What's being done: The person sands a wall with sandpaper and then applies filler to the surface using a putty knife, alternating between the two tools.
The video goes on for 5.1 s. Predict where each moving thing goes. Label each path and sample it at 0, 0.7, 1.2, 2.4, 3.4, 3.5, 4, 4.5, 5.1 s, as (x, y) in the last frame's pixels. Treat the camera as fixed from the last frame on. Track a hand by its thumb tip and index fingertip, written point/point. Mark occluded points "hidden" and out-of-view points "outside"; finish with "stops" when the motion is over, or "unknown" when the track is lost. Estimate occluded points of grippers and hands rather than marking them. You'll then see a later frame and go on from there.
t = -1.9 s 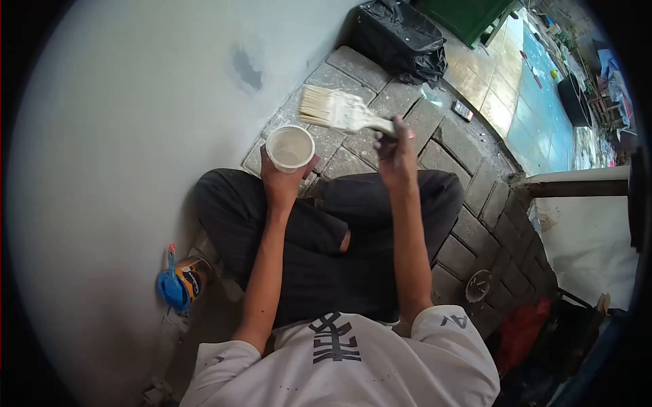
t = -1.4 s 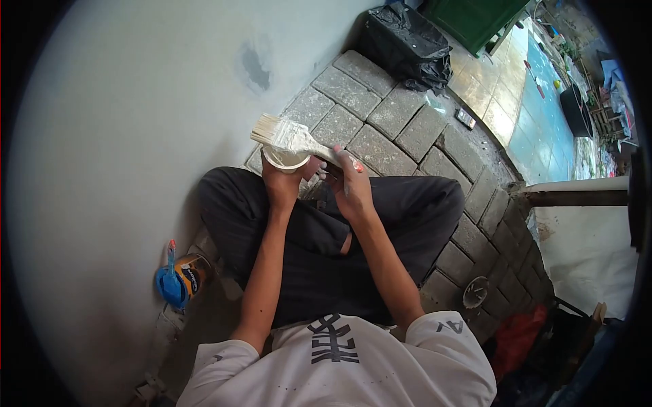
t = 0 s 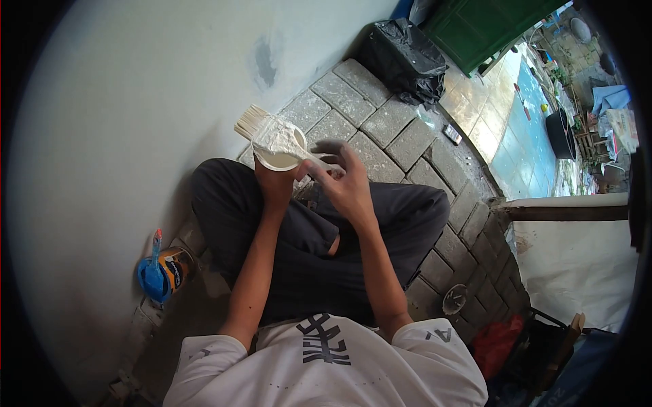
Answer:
white paintbrush: (283, 140) (280, 133) (353, 81) (381, 58) (374, 59) stops
white plastic cup: (278, 157) (276, 156) (339, 105) (369, 75) stops
piece of sandpaper: (301, 171) (299, 164) (299, 160) (298, 151) (297, 151) (297, 150) (298, 150) (298, 153) (304, 160)
left hand: (300, 158)/(279, 140) (288, 154)/(275, 138) (313, 168)/(291, 144) (317, 168)/(301, 147) stops
right hand: (306, 166)/(320, 144) (275, 170)/(302, 126) (338, 101)/(367, 81) (367, 72)/(391, 61) (360, 73)/(385, 62) (360, 73)/(385, 62) (360, 70)/(390, 54) (347, 114)/(352, 113) (339, 140)/(331, 137)

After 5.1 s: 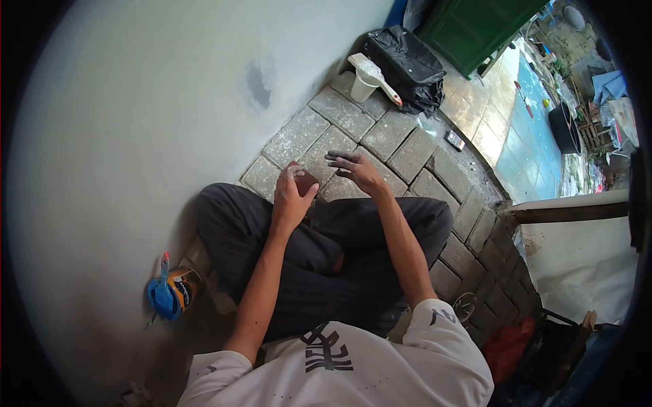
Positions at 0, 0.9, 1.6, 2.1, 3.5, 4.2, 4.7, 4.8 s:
piece of sandpaper: (304, 180) (294, 177) (292, 183) (293, 184) (283, 42) (156, 68) (166, 38) (212, 7)
left hand: (315, 186)/(299, 168) (284, 157)/(279, 143) (285, 163)/(279, 148) (286, 164)/(278, 146) (281, 152)/(275, 139) (284, 146)/(280, 136) stops
right hand: (339, 158)/(331, 155) (291, 189)/(308, 168) (298, 194)/(311, 169) (298, 197)/(311, 173) (267, 56)/(272, 50) (160, 99)/(159, 58) (172, 66)/(174, 27) (198, 53)/(213, 13)

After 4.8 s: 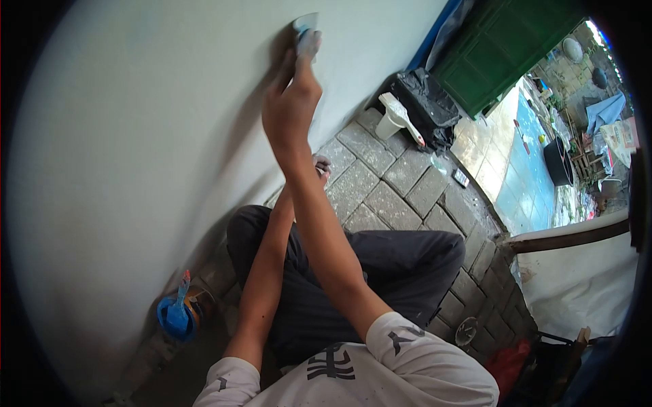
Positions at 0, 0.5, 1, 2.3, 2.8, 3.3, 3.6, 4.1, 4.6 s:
piece of sandpaper: (306, 27) (315, 35) (300, 39) (309, 52) (335, 49) (295, 58) (304, 60) (293, 63) (237, 99)
left hand: (327, 176)/(327, 166) (329, 179)/(327, 170) (327, 178)/(325, 167) (339, 190)/(331, 178) stops
right hand: (280, 70)/(305, 33) (298, 74)/(321, 36) (295, 64)/(318, 36) (303, 73)/(328, 45) (304, 74)/(331, 47) (290, 90)/(308, 52) (286, 100)/(297, 58) (282, 90)/(304, 58) (248, 125)/(241, 85)

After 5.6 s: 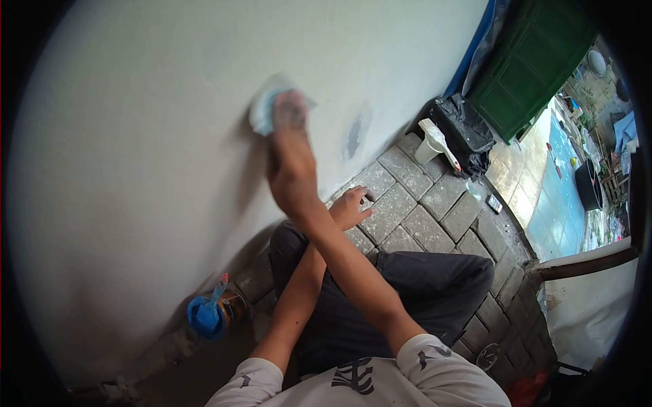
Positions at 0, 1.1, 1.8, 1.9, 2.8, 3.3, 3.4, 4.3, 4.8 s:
piece of sandpaper: (277, 105) (312, 109) (346, 74) (306, 86) (319, 65) (339, 39) (356, 30) (379, 18) (371, 21)
right hand: (285, 137)/(284, 93) (311, 139)/(318, 104) (336, 107)/(345, 73) (310, 115)/(307, 78) (322, 95)/(328, 57) (336, 70)/(345, 33) (348, 63)/(360, 29) (368, 53)/(384, 20) (362, 54)/(378, 16)

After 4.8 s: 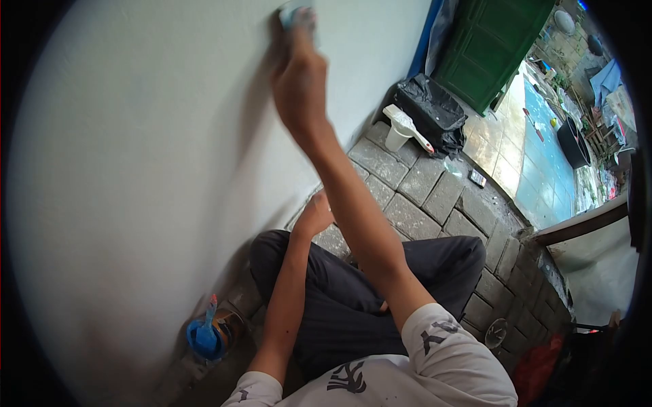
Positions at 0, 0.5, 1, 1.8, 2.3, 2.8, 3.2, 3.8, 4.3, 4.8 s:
piece of sandpaper: (295, 19) (286, 14) (314, 44) (360, 102) (404, 216) (394, 208) stops
left hand: (341, 206)/(339, 190) (340, 202)/(338, 191) (341, 207)/(335, 188) (342, 207)/(340, 203) (342, 212)/(339, 208) (342, 207)/(341, 201) (353, 201)/(352, 201) (347, 194)/(350, 197) (342, 189)/(350, 193) (339, 190)/(352, 190)
right hand: (293, 56)/(302, 12) (285, 58)/(295, 8) (312, 72)/(325, 42) (363, 102)/(358, 102) (409, 209)/(403, 209) (400, 206)/(397, 210) stops

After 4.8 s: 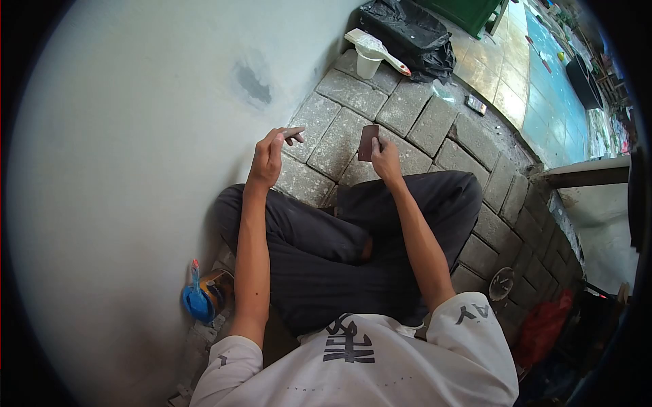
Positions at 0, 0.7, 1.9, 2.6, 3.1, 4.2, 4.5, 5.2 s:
piece of sandpaper: (368, 142) (368, 143) (368, 143) (368, 143) (368, 143) (318, 61) (155, 79) (201, 31)
left hand: (281, 132)/(302, 129) (281, 129)/(296, 124) (284, 132)/(296, 119) (280, 141)/(291, 115) (283, 142)/(294, 117) (302, 145)/(309, 145) (309, 159)/(306, 147) (311, 161)/(310, 149)
right hand: (374, 138)/(373, 143) (373, 137)/(373, 144) (374, 137)/(373, 143) (373, 138)/(372, 142) (373, 138)/(372, 143) (320, 67)/(321, 56) (180, 104)/(153, 74) (201, 62)/(203, 30)

